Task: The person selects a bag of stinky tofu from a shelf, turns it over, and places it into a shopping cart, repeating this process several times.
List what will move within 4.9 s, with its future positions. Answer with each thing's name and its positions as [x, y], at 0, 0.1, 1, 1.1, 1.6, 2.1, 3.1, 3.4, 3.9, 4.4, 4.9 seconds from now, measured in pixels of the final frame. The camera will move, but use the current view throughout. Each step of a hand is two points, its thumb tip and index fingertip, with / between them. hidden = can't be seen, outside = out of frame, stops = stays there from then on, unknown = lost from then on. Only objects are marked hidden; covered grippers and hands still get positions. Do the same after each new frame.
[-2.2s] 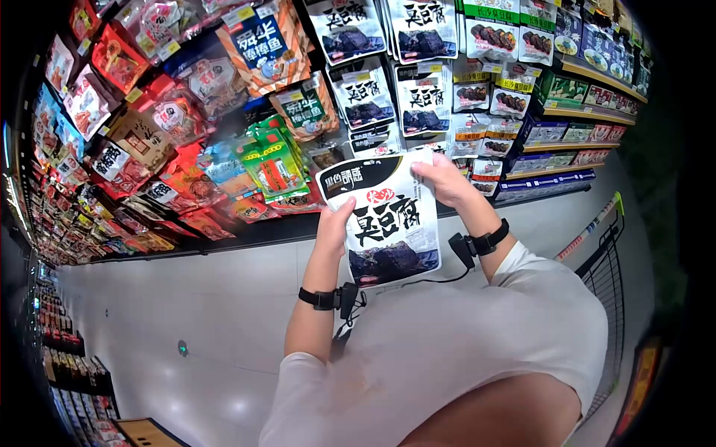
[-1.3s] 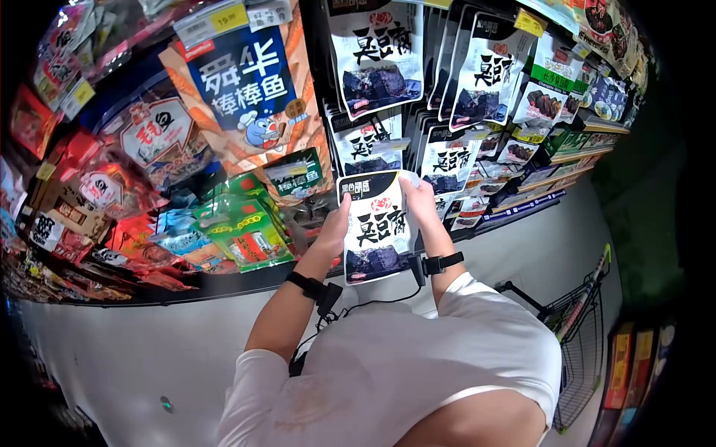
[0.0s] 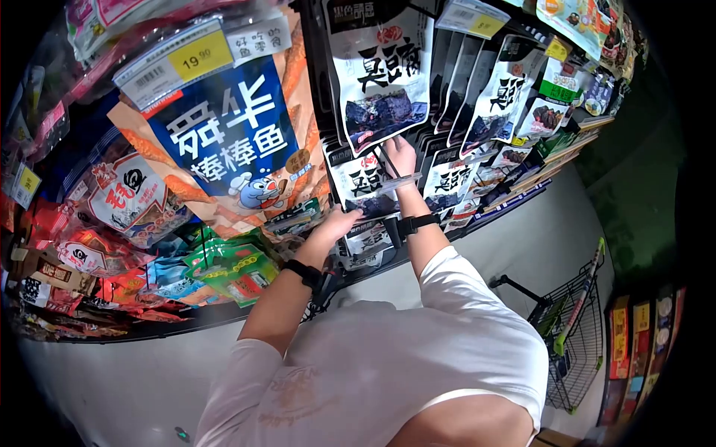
black and white stinky tofu bag: [366, 182] [365, 176] [388, 170] [407, 93] stops
black and white stinky tofu bag: hidden hidden hidden hidden hidden [570, 374] [531, 346] [538, 345] [606, 349] [618, 362] [618, 346]
left hand: [361, 206]/[346, 204] [364, 210]/[348, 202] [367, 259]/[360, 251] [372, 269]/[365, 260] [449, 351]/[442, 344] [505, 382]/[501, 376] [556, 359]/[554, 359] [557, 360]/[555, 360] [581, 342]/[572, 350] [619, 363]/[615, 349] [612, 373]/[628, 359]
right hand: [388, 135]/[388, 137] [385, 131]/[387, 130] [356, 193]/[387, 166] [371, 214]/[395, 191] [424, 340]/[416, 339] [501, 384]/[492, 381] [546, 346]/[544, 345] [552, 343]/[552, 343] [596, 367]/[597, 362] [608, 383]/[614, 365] [602, 359]/[597, 339]

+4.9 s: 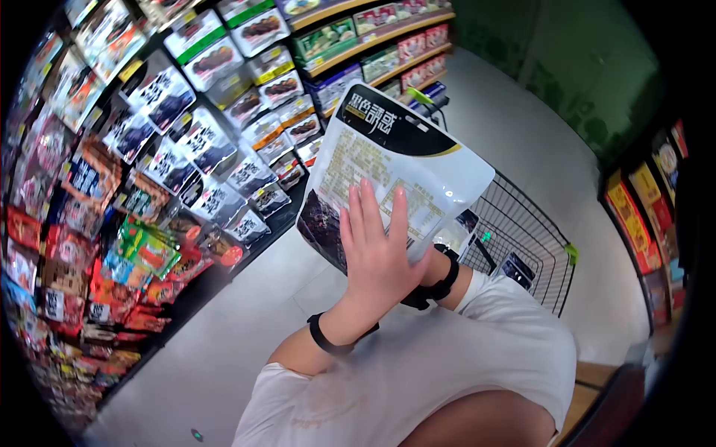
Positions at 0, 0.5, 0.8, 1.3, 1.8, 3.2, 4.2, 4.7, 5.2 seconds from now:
black and white stinky tofu bag: [386, 179] [282, 168] [206, 206] [183, 190] [140, 157] [114, 169] [113, 173] [121, 138] [135, 136]
left hand: [423, 242]/[397, 186] [245, 242]/[224, 215] [141, 248]/[151, 238] [124, 203]/[133, 196] [103, 154]/[92, 149] [104, 134]/[93, 126] [111, 124]/[102, 114] [123, 124]/[116, 110] [130, 140]/[120, 129]
right hand: [388, 220]/[376, 194] [283, 200]/[268, 187] [181, 205]/[184, 172] [148, 189]/[151, 156] [125, 136]/[123, 124] [123, 117]/[121, 103] [123, 117]/[121, 106] [125, 124]/[123, 115] [128, 142]/[128, 134]

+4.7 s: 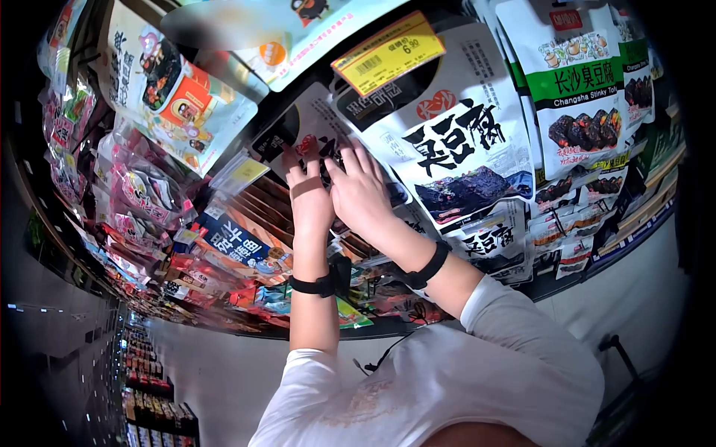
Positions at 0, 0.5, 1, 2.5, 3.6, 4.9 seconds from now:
black and white stinky tofu bag: [313, 143] [336, 150] [365, 133] stops
left hand: [331, 170]/[310, 135] [351, 223]/[326, 194] [409, 405]/[410, 390] unknown
right hand: [338, 179]/[332, 155] [348, 239]/[349, 215] [377, 417]/[394, 413] unknown

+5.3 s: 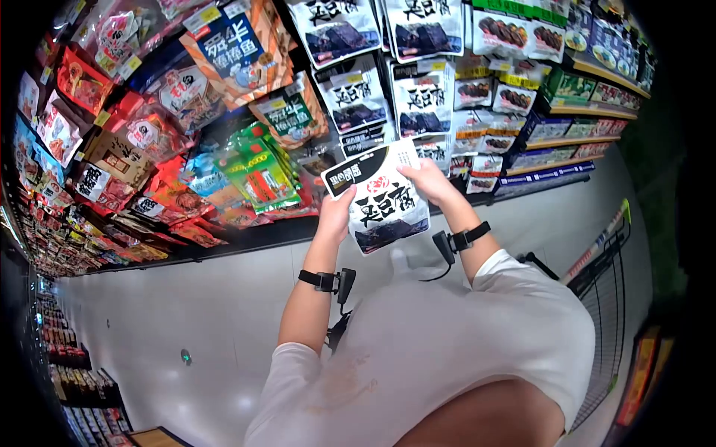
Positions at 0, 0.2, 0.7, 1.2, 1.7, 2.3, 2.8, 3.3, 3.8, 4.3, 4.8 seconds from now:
black and white stinky tofu bag: [379, 199] [377, 178] [370, 138] [374, 132] [376, 129] [363, 108] [359, 96] stops
left hand: [353, 183]/[356, 178] [354, 151]/[356, 148] [338, 108]/[340, 109] [337, 100]/[340, 100] [331, 93]/[337, 97] [339, 104]/[323, 86] [322, 68]/[309, 53] [345, 73]/[338, 58] [430, 166]/[426, 138] [465, 328]/[477, 297] [546, 362]/[556, 349]
right hand: [398, 165]/[392, 166] [393, 138]/[388, 140] [373, 97]/[372, 101] [373, 90]/[373, 94] [371, 77]/[375, 94] [363, 65]/[370, 77] [368, 85]/[382, 75] [382, 91]/[378, 100] [407, 134]/[388, 137] [438, 315]/[440, 310] [558, 350]/[547, 354]

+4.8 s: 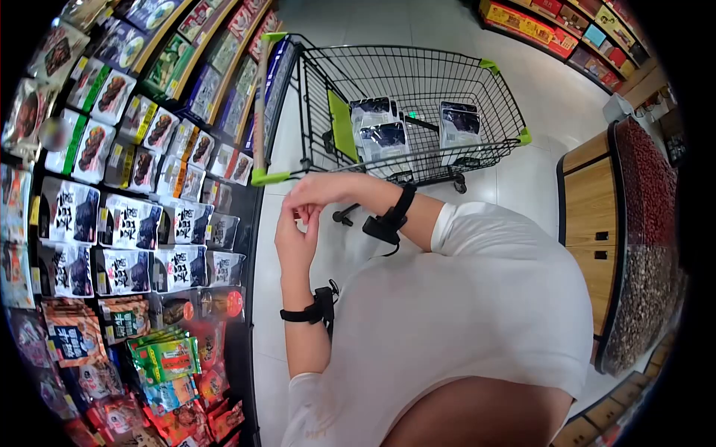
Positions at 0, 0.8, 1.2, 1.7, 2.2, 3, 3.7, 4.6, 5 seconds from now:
black and white stinky tofu bag: [383, 148] [384, 146] [378, 147] [374, 56] [232, 215] [210, 294] [121, 266] [76, 284] [64, 294]
left hand: [314, 210]/[298, 197] [371, 144]/[369, 149] [370, 144]/[366, 149] [365, 118]/[370, 131] [219, 179]/[254, 131] [229, 291]/[195, 294] [144, 285]/[121, 282] [82, 300]/[80, 286] [70, 304]/[69, 293]
right hand: [287, 202]/[299, 211] [387, 132]/[393, 124] [386, 133]/[388, 128] [401, 74]/[396, 73] [349, 246]/[299, 215] [211, 283]/[205, 291] [129, 270]/[129, 277] [82, 297]/[65, 284] [72, 302]/[56, 292]

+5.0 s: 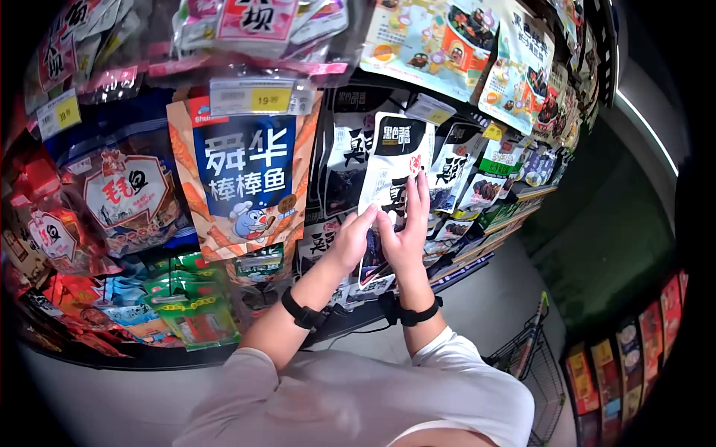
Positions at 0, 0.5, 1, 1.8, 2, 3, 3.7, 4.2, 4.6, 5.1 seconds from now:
black and white stinky tofu bag: [394, 190] [387, 167] [374, 158] [356, 152] [359, 155] [354, 172] stops
left hand: [372, 202]/[392, 202] [360, 183]/[380, 187] [348, 190]/[357, 183] [343, 230]/[317, 211] [351, 244]/[324, 217] [443, 342]/[445, 325] [486, 443]/[488, 435] [527, 416]/[528, 411] [523, 404]/[518, 402] [518, 404]/[515, 404]
right hand: [379, 210]/[410, 175] [367, 190]/[396, 158] [352, 176]/[378, 145] [336, 163]/[367, 131] [344, 186]/[366, 149] [443, 342]/[432, 346] outside [531, 424]/[523, 425] [536, 373]/[530, 378] [499, 388]/[494, 393]

